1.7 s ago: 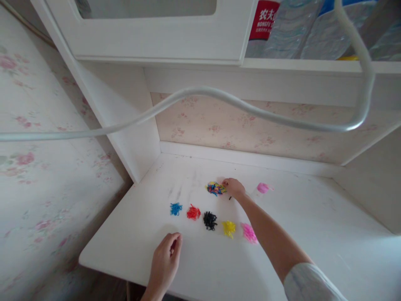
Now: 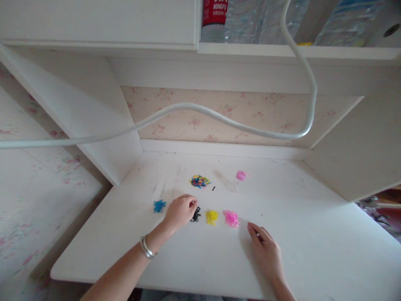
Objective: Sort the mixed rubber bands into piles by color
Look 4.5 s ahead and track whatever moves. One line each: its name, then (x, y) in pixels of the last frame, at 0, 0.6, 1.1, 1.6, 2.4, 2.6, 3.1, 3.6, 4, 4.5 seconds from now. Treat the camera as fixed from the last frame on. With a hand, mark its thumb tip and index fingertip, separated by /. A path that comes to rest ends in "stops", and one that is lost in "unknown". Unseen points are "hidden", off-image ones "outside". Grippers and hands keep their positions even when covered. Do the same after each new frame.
pink rubber band: hidden hidden (205, 184) (226, 210) hidden hidden hidden hidden hidden hidden
left hand: (195, 202)/(196, 205) (205, 186)/(204, 185) (206, 185)/(205, 186) (225, 205)/(223, 208) (181, 226)/(183, 224) (153, 238)/(153, 236) (152, 242)/(152, 238) stops
right hand: (250, 229)/(247, 227) (250, 225)/(246, 224) (250, 225)/(246, 224) (250, 225)/(246, 224) (247, 221)/(245, 220) (225, 205)/(223, 205) (207, 188)/(206, 187) (209, 186)/(208, 188) (214, 188)/(213, 192) (215, 189)/(212, 192)

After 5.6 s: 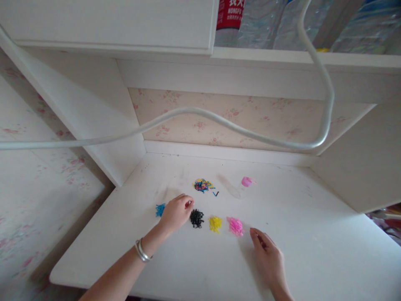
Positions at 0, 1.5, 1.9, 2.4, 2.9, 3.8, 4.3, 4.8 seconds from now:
yellow rubber band: hidden hidden (197, 182) (201, 183) (218, 221) hidden hidden hidden
left hand: (192, 202)/(193, 205) (197, 182)/(198, 183) (197, 181)/(198, 181) (201, 183)/(201, 185) (218, 223)/(215, 230) (140, 249)/(142, 246) (143, 247)/(145, 243) (144, 248)/(145, 243)
right hand: (253, 233)/(250, 232) (253, 230)/(248, 228) (252, 229)/(248, 228) (252, 230)/(248, 228) (252, 230)/(248, 228) (232, 214)/(228, 215) (216, 195)/(215, 197) (218, 194)/(216, 196)

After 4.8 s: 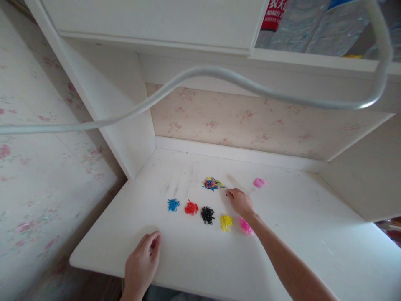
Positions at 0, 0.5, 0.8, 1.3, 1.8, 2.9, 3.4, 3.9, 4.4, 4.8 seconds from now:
blue rubber band: (226, 190) (190, 199) (171, 202) hidden hidden hidden hidden hidden hidden hidden
blue rubber band: hidden hidden hidden hidden (204, 186) (172, 203) hidden hidden hidden hidden
blue rubber band: hidden hidden hidden hidden hidden hidden hidden (215, 190) (221, 189) (199, 197)
left hand: (159, 239)/(159, 235) (160, 239)/(161, 235) (159, 239)/(160, 235) (174, 227)/(175, 225) (202, 189)/(203, 188) (170, 205)/(172, 206) (160, 230)/(160, 226) (164, 223)/(167, 214) (165, 222)/(166, 220) (165, 223)/(169, 214)
right hand: (229, 192)/(227, 194) (195, 199)/(192, 201) (172, 204)/(174, 209) (228, 243)/(224, 244) (250, 258)/(247, 255) (248, 261)/(245, 258) (234, 213)/(230, 215) (216, 191)/(215, 194) (223, 192)/(222, 196) (204, 199)/(201, 202)

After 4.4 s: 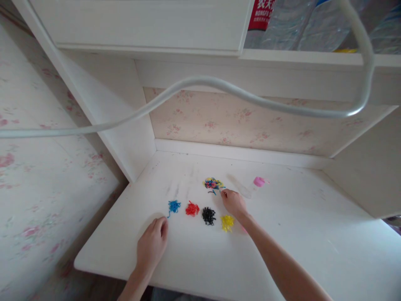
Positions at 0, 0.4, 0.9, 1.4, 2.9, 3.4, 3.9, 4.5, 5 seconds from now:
blue rubber band: (221, 190) (199, 198) (176, 205) hidden hidden hidden hidden hidden hidden
blue rubber band: (214, 192) (214, 192) (214, 192) (214, 192) (218, 191) (191, 191) hidden hidden hidden
left hand: (166, 224)/(167, 222) (167, 225)/(170, 216) (165, 226)/(169, 221) (175, 228)/(180, 219) (218, 192)/(216, 193) (188, 193)/(187, 195) (168, 215)/(168, 214) (181, 219)/(180, 211) (165, 224)/(166, 222)
right hand: (224, 192)/(222, 197) (204, 200)/(202, 203) (180, 205)/(180, 210) (246, 248)/(241, 247) (266, 268)/(259, 259) (265, 271)/(257, 260) unknown

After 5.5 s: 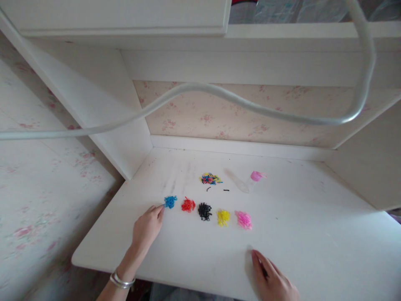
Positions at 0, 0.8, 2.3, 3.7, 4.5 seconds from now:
black rubber band: (226, 190) (226, 190) (215, 207) hidden hidden
black rubber band: (208, 189) (208, 189) (208, 189) (203, 204) hidden
left hand: (162, 211)/(164, 208) (163, 229)/(161, 228) (164, 228)/(164, 228) (202, 204)/(203, 207) (169, 226)/(170, 224)
right hand: (256, 262)/(253, 253) (256, 241)/(252, 240) (219, 210)/(217, 216) (250, 245)/(245, 242) (248, 245)/(245, 244)

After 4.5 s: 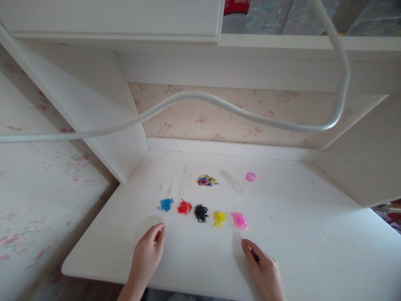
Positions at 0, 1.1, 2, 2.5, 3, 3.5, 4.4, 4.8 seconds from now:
pink rubber band: hidden (205, 181) (235, 204) (238, 204) (238, 204) (239, 210) hidden hidden
pink rubber band: hidden hidden hidden hidden hidden hidden (207, 179) (245, 217)
left hand: (165, 230)/(166, 227) (159, 238)/(163, 233) (163, 239)/(164, 234) (165, 238)/(166, 233) (192, 208)/(194, 208) (198, 185)/(199, 185) (207, 181)/(207, 183) (244, 217)/(242, 222)
right hand: (244, 246)/(241, 245) (205, 185)/(208, 182) (236, 205)/(233, 206) (252, 221)/(248, 220) (255, 215)/(248, 210) (247, 211)/(239, 212) (251, 214)/(243, 213) (253, 214)/(245, 213)

